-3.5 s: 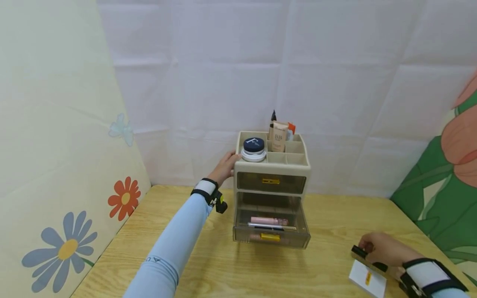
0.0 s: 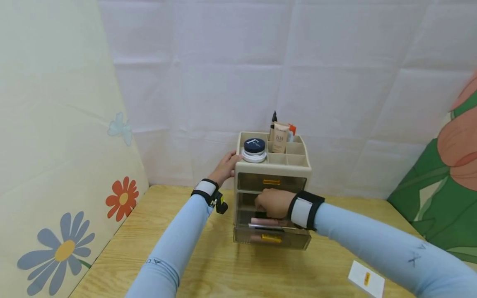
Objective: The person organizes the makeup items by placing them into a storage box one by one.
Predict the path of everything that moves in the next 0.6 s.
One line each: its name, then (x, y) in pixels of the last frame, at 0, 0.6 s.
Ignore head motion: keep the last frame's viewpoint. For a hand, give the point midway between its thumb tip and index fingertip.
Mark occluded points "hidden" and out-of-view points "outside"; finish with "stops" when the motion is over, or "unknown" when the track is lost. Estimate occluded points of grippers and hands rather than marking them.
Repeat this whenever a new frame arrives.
right hand: (275, 213) (286, 206)

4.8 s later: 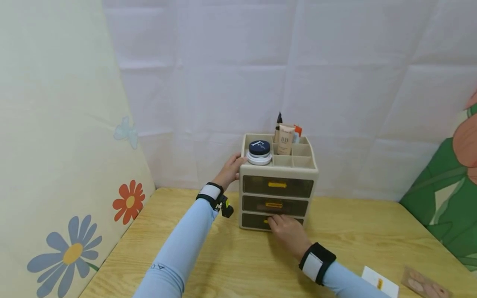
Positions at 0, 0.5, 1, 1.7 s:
translucent bottom drawer with yellow handle: (271, 222) (271, 223) (272, 224) (274, 240)
right hand: (282, 222) (284, 222) (283, 226) (286, 246)

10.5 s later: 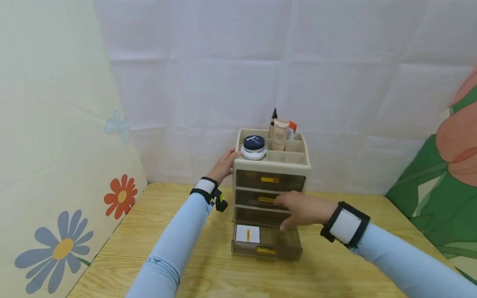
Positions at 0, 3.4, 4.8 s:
pink eyeshadow palette: hidden (388, 264) (300, 221)
right hand: (286, 217) (391, 258) (304, 219)

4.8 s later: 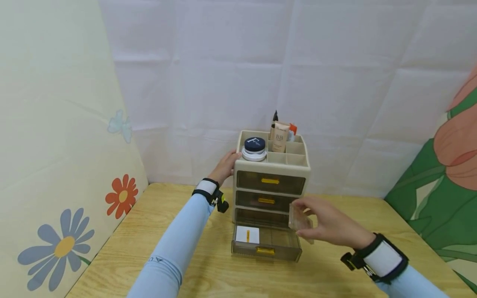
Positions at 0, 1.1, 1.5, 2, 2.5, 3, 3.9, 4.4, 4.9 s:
pink eyeshadow palette: (300, 222) (277, 225) (274, 233) (274, 236) (274, 237) (275, 238) stops
right hand: (304, 219) (283, 229) (280, 233) (279, 239) (279, 241) (279, 240) (274, 250) stops

